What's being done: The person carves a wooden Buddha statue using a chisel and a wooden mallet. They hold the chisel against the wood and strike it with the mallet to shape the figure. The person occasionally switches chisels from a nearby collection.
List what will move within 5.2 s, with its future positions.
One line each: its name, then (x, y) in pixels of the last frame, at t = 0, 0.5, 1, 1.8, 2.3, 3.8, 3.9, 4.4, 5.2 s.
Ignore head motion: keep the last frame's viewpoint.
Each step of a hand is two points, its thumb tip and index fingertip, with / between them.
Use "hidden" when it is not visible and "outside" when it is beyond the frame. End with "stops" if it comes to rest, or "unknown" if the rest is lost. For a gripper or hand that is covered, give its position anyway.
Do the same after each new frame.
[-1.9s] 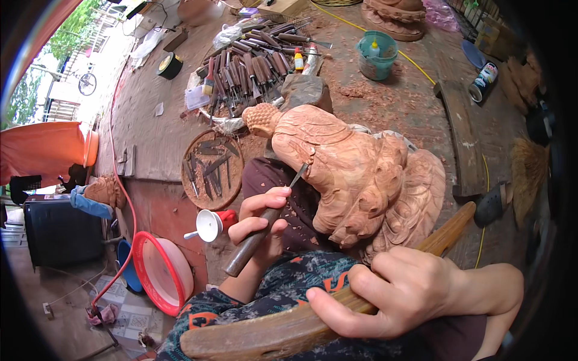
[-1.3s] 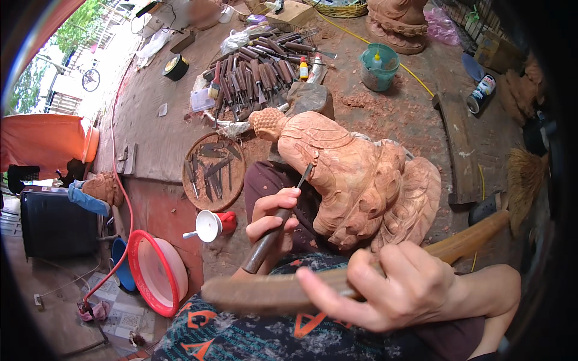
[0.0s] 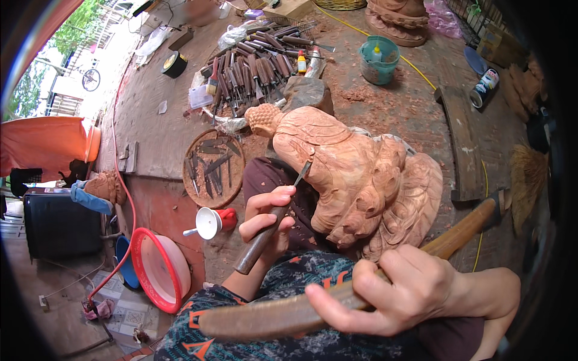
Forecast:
chisel with dark wooden handle: (273, 223) (284, 223) (269, 224) (268, 218) (257, 212) (276, 220) (275, 218) (264, 214) (275, 219)
long flat wooden mallet with holes: (361, 291) (377, 278) (364, 287) (360, 278) (360, 281) (369, 280) (369, 276) (369, 269) (371, 278)
left hand: (295, 223)/(271, 216) (308, 230)/(287, 220) (293, 226)/(267, 219) (290, 220)/(272, 208) (277, 217)/(255, 203) (303, 217)/(282, 207) (300, 219)/(281, 207) (287, 219)/(266, 208) (300, 218)/(283, 207)
right hand: (360, 287)/(319, 291) (366, 279)/(330, 277) (359, 290)/(321, 287) (347, 275)/(297, 268) (350, 287)/(324, 271) (372, 273)/(338, 280) (373, 270)/(339, 268) (374, 271)/(343, 259) (374, 268)/(350, 258)

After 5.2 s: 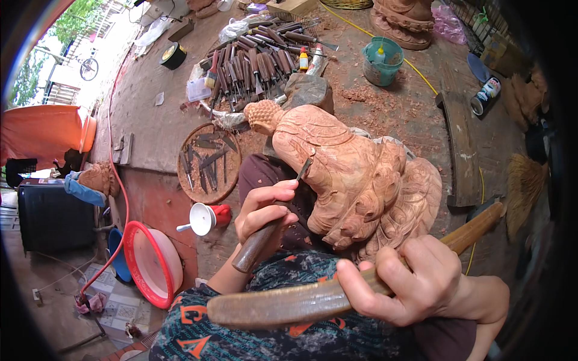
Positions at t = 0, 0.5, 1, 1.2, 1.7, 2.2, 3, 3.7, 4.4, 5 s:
chisel with dark wooden handle: (274, 219) (265, 219) (243, 180) (262, 168) (273, 174) (269, 179) (262, 188) (272, 217) (272, 217) (258, 210)
long flat wooden mallet with holes: (370, 283) (377, 260) (387, 256) (387, 255) (388, 257) (437, 202) (425, 203) (384, 278) (374, 282) (371, 265)
left hand: (299, 219)/(283, 207) (294, 217)/(275, 207) (240, 211)/(227, 155) (260, 183)/(267, 147) (274, 195)/(274, 156) (333, 140)/(329, 113) (270, 221)/(250, 179) (300, 226)/(283, 214) (297, 224)/(280, 213) (278, 217)/(258, 204)
right hand: (373, 273)/(350, 263) (376, 263)/(357, 246) (377, 262)/(360, 243) (378, 264)/(359, 242) (379, 264)/(361, 243) (434, 213)/(448, 175) (411, 224)/(422, 185) (376, 263)/(366, 256) (374, 266)/(361, 263) (369, 263)/(359, 255)

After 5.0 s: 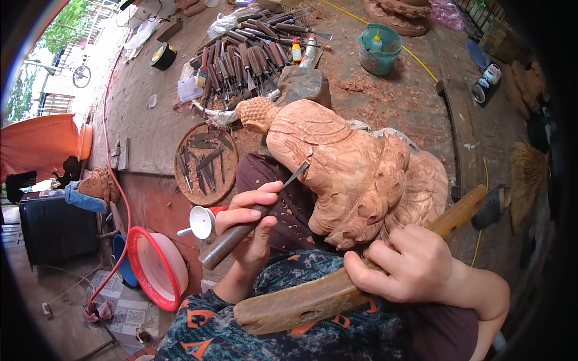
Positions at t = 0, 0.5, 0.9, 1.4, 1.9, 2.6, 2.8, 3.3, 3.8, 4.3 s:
chisel with dark wooden handle: (254, 218) (272, 225) (236, 205) (277, 227) (280, 229) (284, 236) (280, 232) (249, 217) (207, 234) (207, 124)
long flat wooden mallet with holes: (375, 271) (397, 246) stops
left hand: (275, 225)/(253, 213) (297, 229)/(280, 222) (233, 224)/(219, 198) (300, 232)/(277, 218) (308, 235)/(291, 223) (317, 239)/(298, 228) (313, 235)/(294, 222) (279, 229)/(254, 225) (228, 256)/(207, 203) (152, 118)/(157, 86)
right hand: (372, 268)/(362, 262) (375, 251)/(368, 241) (372, 256)/(368, 243) (373, 258)/(367, 243) (374, 254)/(367, 241) (373, 251)/(365, 241) (372, 253)/(363, 241) (373, 254)/(363, 243) (377, 253)/(369, 238) (383, 256)/(366, 240)

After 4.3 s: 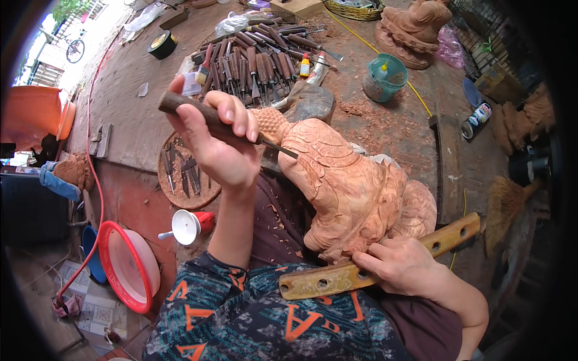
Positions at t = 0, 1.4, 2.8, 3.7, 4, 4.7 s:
chisel with dark wooden handle: (230, 129) (268, 111) (256, 139) (349, 248) stops
long flat wooden mallet with holes: (387, 265) (340, 30) (393, 81) (440, 279) (443, 277) (433, 280)
left hand: (171, 110)/(179, 74) (235, 68)/(258, 56) (208, 99)/(236, 68) (378, 285)/(388, 285) (379, 285)/(385, 282) (371, 276)/(376, 276)
right hand: (375, 272)/(362, 258) (332, 56)/(323, 36) (381, 96)/(376, 66) (432, 240)/(449, 251) (433, 246)/(446, 261) (433, 245)/(433, 266)

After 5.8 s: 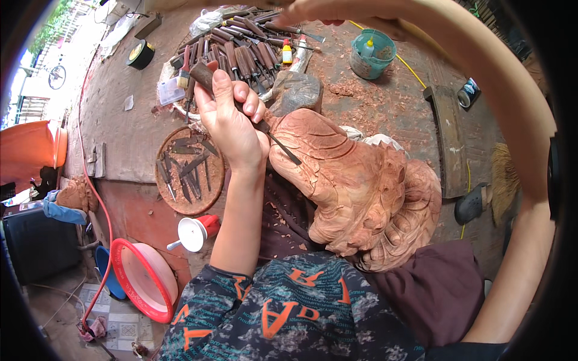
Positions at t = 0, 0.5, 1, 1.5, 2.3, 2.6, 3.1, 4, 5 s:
chisel with dark wooden handle: (246, 113) (252, 116) (261, 116) (267, 117) (241, 104) (245, 103) (257, 108) (267, 113) (274, 117)
long flat wooden mallet with holes: (361, 16) (359, 23) (315, 13) (327, 21) (367, 26) (359, 20) (320, 12) (341, 20) (348, 32)
left hand: (214, 71)/(216, 63) (223, 70)/(225, 66) (238, 70)/(241, 72) (249, 69)/(252, 71) (203, 61)/(220, 44) (210, 59)/(228, 46) (226, 62)/(241, 56) (234, 64)/(254, 52) (245, 67)/(266, 66)
right hand: (303, 19)/(295, 2) (301, 16)/(290, 7) (313, 25)/(314, 14) (340, 35)/(317, 26) (328, 20)/(318, 6) (318, 19)/(304, 6) (326, 22)/(304, 10) (347, 22)/(317, 10) (357, 41)/(333, 36)

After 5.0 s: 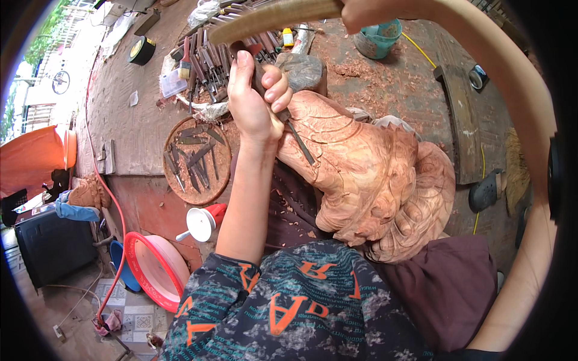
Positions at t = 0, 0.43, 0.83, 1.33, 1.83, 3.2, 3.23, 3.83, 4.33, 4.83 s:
chisel with dark wooden handle: (273, 101) (249, 119) (203, 96) hidden hidden hidden hidden hidden hidden hidden
long flat wooden mallet with holes: (343, 7) (363, 37) (395, 123) (396, 139) (400, 142) stops
left hand: (238, 52)/(260, 50) (240, 64)/(263, 62) (189, 55)/(203, 49) (223, 61)/(221, 49) (196, 73)/(198, 68) (236, 59)/(240, 60) (235, 61)/(238, 62) (226, 79)/(227, 73) (234, 93)/(229, 90) (219, 99)/(213, 93)
right hand: (353, 16)/(328, 13) (370, 56)/(340, 37) (399, 129)/(373, 100) (398, 147)/(384, 112) (394, 147)/(385, 114) (393, 149)/(385, 116) (393, 149)/(386, 115) (393, 148)/(385, 115) (395, 147)/(385, 114) (397, 147)/(385, 114)

